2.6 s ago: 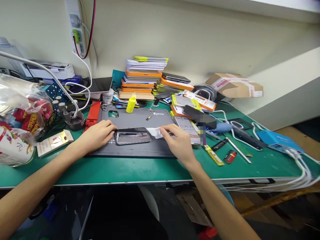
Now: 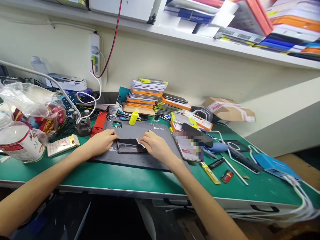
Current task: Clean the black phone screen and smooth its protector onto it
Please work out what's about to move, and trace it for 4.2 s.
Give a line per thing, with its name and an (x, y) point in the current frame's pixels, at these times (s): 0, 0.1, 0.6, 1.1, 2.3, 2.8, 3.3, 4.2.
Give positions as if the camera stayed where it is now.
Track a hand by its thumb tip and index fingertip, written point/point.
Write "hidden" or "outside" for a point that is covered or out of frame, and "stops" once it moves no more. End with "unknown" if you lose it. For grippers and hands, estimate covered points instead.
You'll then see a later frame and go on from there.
small white cleaning wipe: (139, 141) (146, 142) (151, 150) (154, 151) (149, 156) hidden hidden (151, 152)
left hand: (113, 139)/(119, 139) (113, 140)/(119, 139) (115, 140)/(119, 140) (115, 140)/(119, 140) (110, 144)/(122, 143) (113, 147)/(123, 144) (116, 140)/(123, 132) (118, 141)/(122, 140)
right hand: (141, 141)/(140, 142) (144, 142)/(143, 143) (153, 152)/(149, 151) (156, 152)/(150, 151) (155, 161)/(148, 156) unknown

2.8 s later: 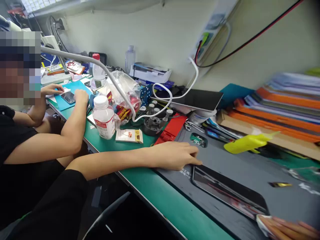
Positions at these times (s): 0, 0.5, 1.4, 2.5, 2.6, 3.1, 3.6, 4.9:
small white cleaning wipe: hidden hidden (275, 216) (217, 186) (224, 187) (273, 213) (279, 205) (193, 160)
left hand: (184, 158)/(201, 162) (196, 154)/(214, 148) (199, 156)/(202, 156) (192, 155)/(199, 156) (186, 151)/(199, 156) (179, 150)/(175, 153) (177, 149)/(173, 150) (176, 147)/(169, 151)

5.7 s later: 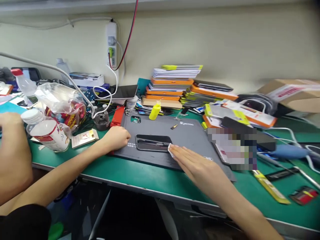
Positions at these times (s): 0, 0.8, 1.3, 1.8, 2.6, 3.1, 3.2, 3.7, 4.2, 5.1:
small white cleaning wipe: (170, 149) (167, 140) (170, 140) (175, 146) (176, 153) (183, 157) (184, 158) (190, 157) (175, 145) (177, 147)
left hand: (122, 138)/(122, 142) (123, 147)/(122, 150) (122, 145)/(121, 150) (119, 138)/(120, 142) (112, 146)/(116, 136) (113, 149)/(114, 137) (114, 149)/(114, 137) (114, 150)/(122, 144) (116, 151)/(127, 144) (144, 144)/(146, 130)
right hand: (175, 159)/(167, 148) (169, 157)/(168, 137) (171, 155)/(170, 134) (171, 167)/(173, 145) (175, 166)/(172, 152) (183, 170)/(180, 157) (185, 169)/(181, 158) (195, 158)/(192, 158) (177, 149)/(172, 147) (182, 151)/(175, 147)

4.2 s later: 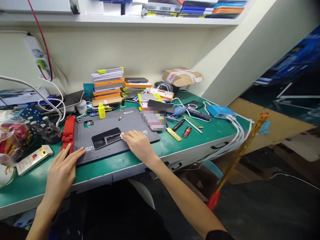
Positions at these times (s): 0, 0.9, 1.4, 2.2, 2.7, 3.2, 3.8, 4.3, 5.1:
black smartphone: (107, 138) (109, 138) (108, 137) (110, 136) (109, 138) (109, 140) (100, 144) stops
small white cleaning wipe: (122, 136) (124, 137) (135, 133) (132, 136) (129, 134) (124, 137) (119, 131) (116, 134) (115, 134)
left hand: (75, 161)/(83, 150) (103, 144)/(101, 132) (104, 144)/(98, 130) (103, 143)/(100, 131) (105, 145)/(97, 133) (108, 148)/(98, 133) (88, 149)/(91, 143) (82, 152)/(87, 144) (92, 151)/(91, 144)
right hand: (123, 138)/(122, 138) (127, 138)/(123, 137) (134, 134)/(132, 129) (138, 131)/(134, 128) (130, 136)/(129, 136) (127, 140)/(124, 137) (117, 138)/(118, 133) (109, 143)/(115, 133) (113, 142)/(115, 133)

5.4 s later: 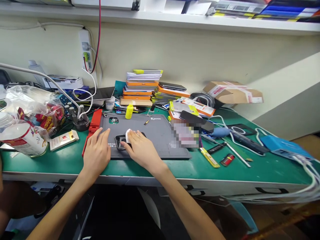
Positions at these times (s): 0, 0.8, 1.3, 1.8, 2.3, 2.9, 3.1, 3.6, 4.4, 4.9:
black smartphone: (125, 141) (125, 141) (132, 141) (136, 137) (137, 137) (136, 129) (136, 118) (139, 120) stops
small white cleaning wipe: (128, 135) (143, 145) (144, 140) (161, 140) (158, 141) stops
left hand: (107, 142)/(109, 130) (101, 144)/(114, 136) (121, 148)/(119, 137) (120, 146)/(119, 138) (127, 147)/(126, 128) (127, 129)/(124, 123) (127, 119)/(121, 115) (125, 121)/(120, 127) (124, 121)/(124, 124) (123, 121)/(124, 124)
right hand: (120, 143)/(127, 132) (140, 155)/(142, 141) (145, 147)/(142, 138) (168, 138)/(162, 134) (164, 140)/(162, 131) (160, 135)/(155, 128) (151, 122)/(146, 120) (148, 118)/(146, 127) (150, 119)/(146, 126) (150, 122)/(144, 126)

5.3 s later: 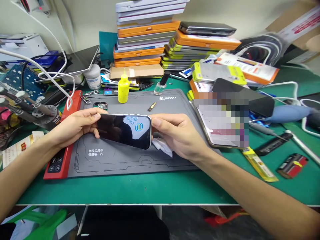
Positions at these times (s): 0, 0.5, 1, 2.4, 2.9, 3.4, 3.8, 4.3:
black smartphone: (123, 130) (127, 123) (125, 130) stops
left hand: (105, 116)/(108, 119) (114, 131)/(117, 113) (114, 138)/(117, 120) (112, 141)/(112, 126) stops
right hand: (150, 120)/(141, 126) (148, 113)/(140, 108) (147, 119)/(139, 115) (144, 139)/(137, 133) (143, 140)/(137, 134) (147, 141)/(139, 135) (146, 139)/(140, 134) (147, 137)/(141, 125)

